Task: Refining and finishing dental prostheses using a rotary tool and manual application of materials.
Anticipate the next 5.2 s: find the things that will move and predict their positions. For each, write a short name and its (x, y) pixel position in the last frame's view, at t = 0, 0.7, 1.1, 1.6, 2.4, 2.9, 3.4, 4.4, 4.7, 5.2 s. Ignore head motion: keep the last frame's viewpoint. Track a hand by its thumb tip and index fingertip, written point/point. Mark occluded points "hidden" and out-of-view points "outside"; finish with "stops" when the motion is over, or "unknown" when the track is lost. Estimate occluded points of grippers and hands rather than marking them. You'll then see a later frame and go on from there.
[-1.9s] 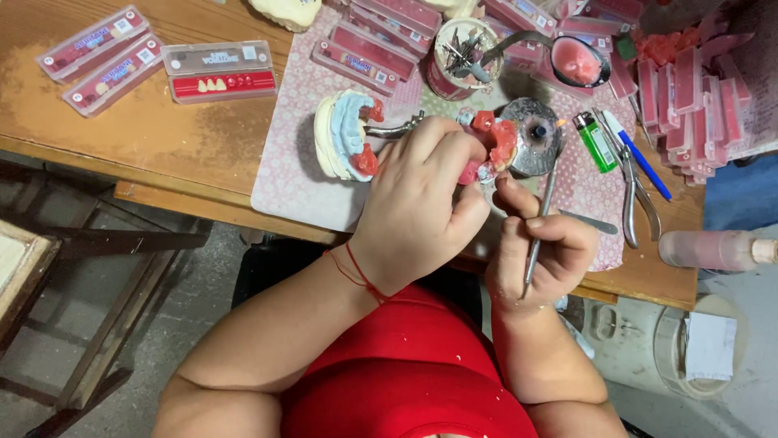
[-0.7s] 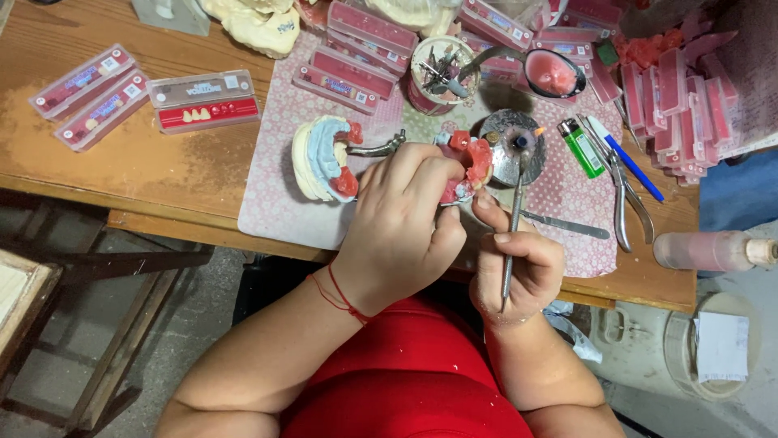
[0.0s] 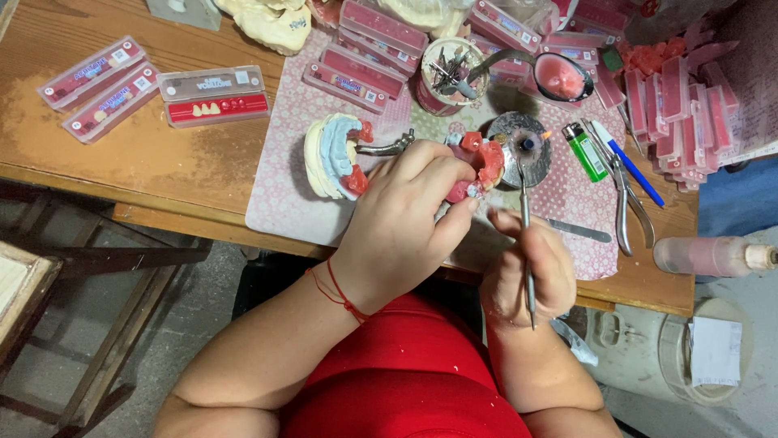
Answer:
metal wax carving tool: (526, 237) (515, 259) (516, 258) (509, 260) (504, 262) (520, 267) (540, 259) (578, 196) (571, 190) (571, 190)
articulator with dental casts: (395, 153) (396, 163) (394, 162) (394, 163) (395, 162) (395, 162) (399, 163) (403, 177) (421, 186) (385, 175)
left hand: (469, 202)/(470, 178) (470, 194)/(464, 187) (474, 193)/(463, 187) (472, 193)/(465, 183) (470, 194)/(465, 187) (478, 197)/(468, 188) (478, 200)/(470, 183) (469, 256)/(470, 181) (390, 263)/(358, 122) (413, 281)/(355, 191)
right hand: (511, 260)/(530, 234) (509, 263)/(508, 249) (507, 255)/(504, 245) (499, 255)/(495, 247) (494, 259)/(489, 249) (511, 271)/(508, 260) (536, 268)/(532, 252) (581, 189)/(577, 181) (536, 225)/(540, 222) (423, 240)/(426, 178)

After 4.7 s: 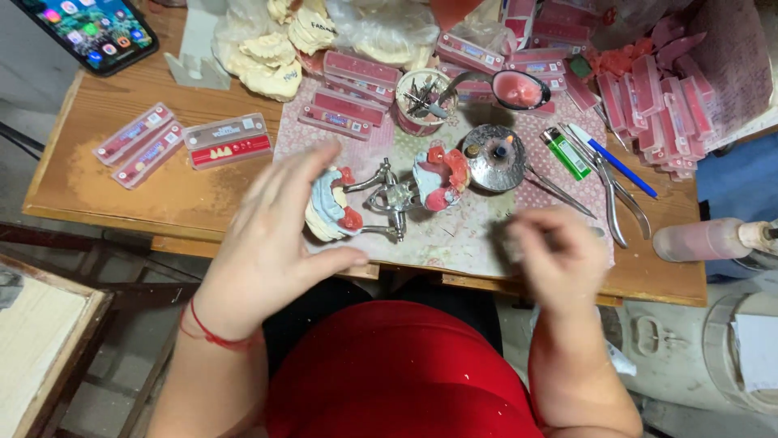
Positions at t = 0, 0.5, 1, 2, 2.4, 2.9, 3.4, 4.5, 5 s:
articulator with dental casts: (389, 195) (367, 190) (385, 174) (394, 174) stops
clear tooth case with back teeth: (150, 155) (150, 155) (150, 155) (155, 200) (206, 201) (210, 199) (215, 183) (217, 187) (234, 180)
clear tooth case with three front teeth: (227, 141) (227, 141) (227, 141) (235, 117) (243, 112) stops
left hand: (368, 262)/(333, 148) (397, 281)/(339, 205) (413, 281)/(353, 196) (119, 229)/(102, 207) (189, 226)/(170, 203) (181, 226)/(170, 195) (198, 198)/(197, 189) (215, 214)/(202, 203) (232, 205)/(215, 203)
right hand: (516, 224)/(519, 221) (405, 244)/(402, 189) (453, 232)/(460, 199) (183, 233)/(171, 158) (222, 199)/(208, 192) (211, 180)/(208, 183) (241, 214)/(213, 196) (247, 221)/(220, 197) (251, 221)/(223, 197)

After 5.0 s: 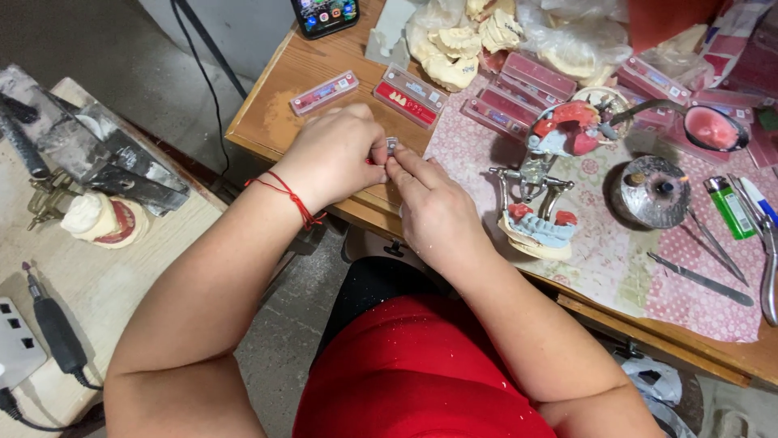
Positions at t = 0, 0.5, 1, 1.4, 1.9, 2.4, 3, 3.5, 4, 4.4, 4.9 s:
clear tooth case with back teeth: (382, 151) (368, 145) (364, 118) stops
small artificial tooth: hidden hidden hidden hidden hidden hidden hidden hidden hidden (232, 320) (247, 317)
black rotary handpiece with pink bur: (55, 328) (55, 328) (55, 328) (55, 328) (55, 328) (53, 315) (168, 303) (268, 252) (292, 269) (310, 268) (317, 268)
left hand: (384, 173)/(371, 167) (379, 186)/(371, 177) (385, 174)/(371, 165) (412, 273)/(402, 264) (344, 416)/(342, 393) (114, 329)/(110, 326) (136, 379)/(131, 383) (28, 369)/(47, 346) (149, 328)/(132, 326) (218, 335)/(209, 327) (228, 328)/(228, 319)
right hand: (402, 191)/(387, 163) (406, 192)/(394, 150) (412, 186)/(401, 159) (405, 253)/(392, 259) (375, 330)/(375, 329) (303, 323)/(245, 271) (124, 342)/(126, 331) (217, 245)/(217, 276) (235, 273)/(243, 296) (256, 313)/(253, 306) (265, 307)/(271, 308)

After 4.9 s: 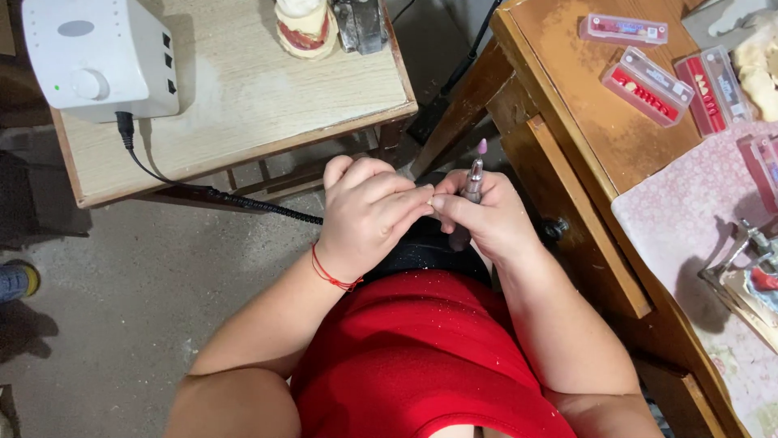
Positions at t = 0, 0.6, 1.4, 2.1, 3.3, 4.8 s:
black rotary handpiece with pink bur: (470, 197) (469, 194) (461, 204) (460, 205) (462, 205) (486, 202)
right hand: (434, 202)/(436, 207) (450, 198)/(444, 177) (429, 209)/(447, 210) (429, 210)/(448, 209) (444, 197)/(450, 215) (446, 207)/(443, 198)

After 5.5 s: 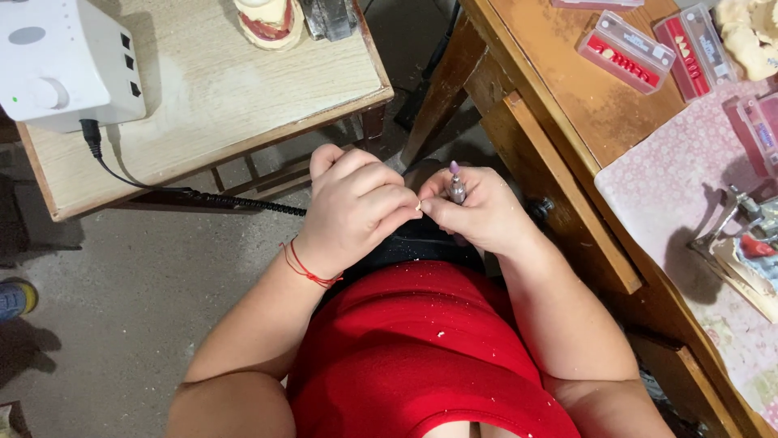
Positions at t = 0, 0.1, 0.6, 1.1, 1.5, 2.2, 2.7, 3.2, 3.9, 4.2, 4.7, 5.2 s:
black rotary handpiece with pink bur: (457, 195) (457, 194) (458, 204) (445, 211) stops
left hand: (423, 203)/(410, 202) (423, 203)/(410, 202) (420, 211)/(406, 205) (431, 224)/(413, 216) (431, 217)/(413, 211) (427, 217)/(411, 210) (427, 215)/(411, 210) (425, 211)/(410, 209) (423, 215)/(409, 211) (425, 219)/(411, 212) (430, 221)/(414, 214) (426, 216)/(411, 211)
right hand: (425, 209)/(426, 208) (424, 208)/(426, 208) (421, 212)/(421, 213) (413, 230)/(428, 217) (414, 225)/(431, 217) (414, 217)/(437, 218) stops

